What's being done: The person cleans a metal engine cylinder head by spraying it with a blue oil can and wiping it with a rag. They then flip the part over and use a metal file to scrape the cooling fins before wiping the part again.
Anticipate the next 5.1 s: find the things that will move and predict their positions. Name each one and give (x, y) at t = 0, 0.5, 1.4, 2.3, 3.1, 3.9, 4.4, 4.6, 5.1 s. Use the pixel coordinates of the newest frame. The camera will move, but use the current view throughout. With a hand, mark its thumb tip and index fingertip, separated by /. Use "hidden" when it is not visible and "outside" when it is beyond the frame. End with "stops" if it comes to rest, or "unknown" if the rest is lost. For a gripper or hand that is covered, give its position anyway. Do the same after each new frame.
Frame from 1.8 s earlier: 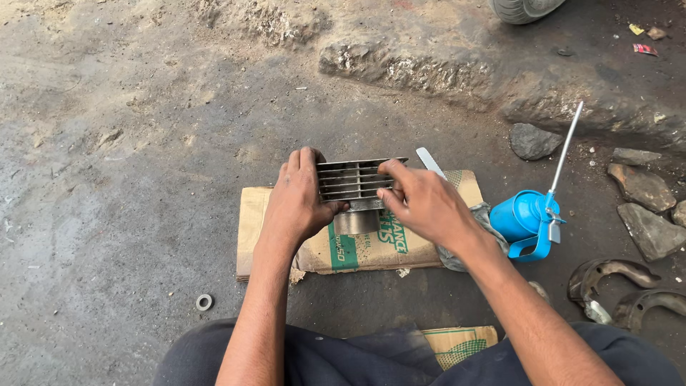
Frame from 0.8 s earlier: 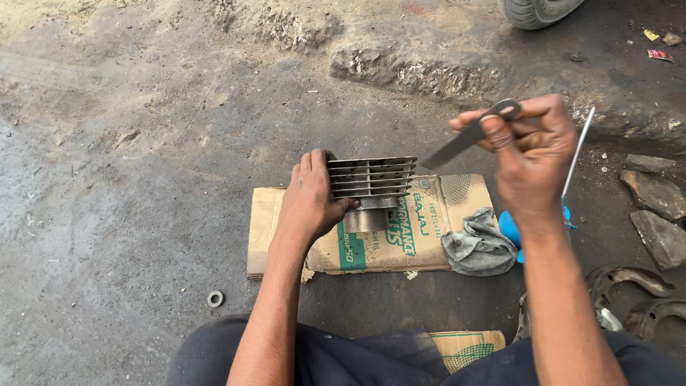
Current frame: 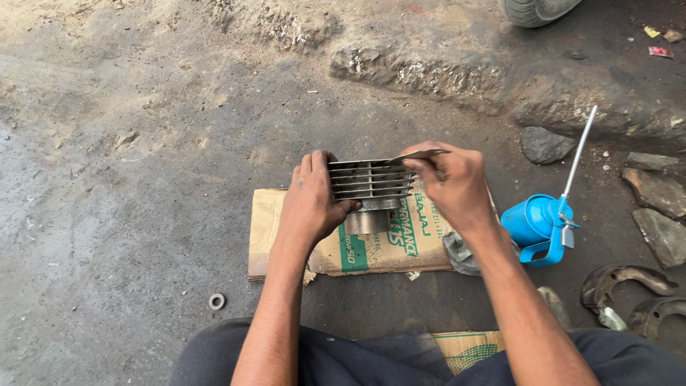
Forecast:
flat metal file blade: (416, 157) (382, 162) (416, 159) (410, 154) (410, 150) (358, 167) (342, 186) (365, 186) (359, 179)
left hand: (356, 207)/(328, 157) (346, 208)/(329, 161) (346, 206)/(331, 160) (348, 205)/(335, 159) (345, 209)/(331, 167) (345, 201)/(333, 171) (340, 198)/(331, 167) stops
right hand: (406, 163)/(403, 156) (395, 164)/(392, 156) (411, 160)/(406, 154) (404, 157)/(398, 151) (393, 165)/(389, 157) (367, 168)/(360, 163) (367, 188)/(348, 172) (376, 188)/(359, 174) (366, 181)/(353, 167)

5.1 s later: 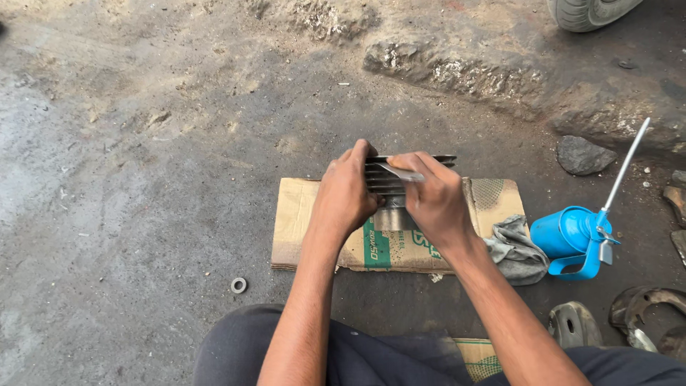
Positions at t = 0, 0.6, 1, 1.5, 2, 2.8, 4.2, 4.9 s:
flat metal file blade: (401, 173) (394, 169) (427, 149) (414, 169) (413, 174) (437, 145) (458, 152) (446, 155)
right hand: (406, 175)/(394, 160) (407, 174)/(392, 159) (423, 159)/(413, 156) (422, 171)/(410, 157) (419, 180)/(407, 163) (439, 150)/(430, 142) (448, 160)/(441, 151) (441, 160)/(434, 147)

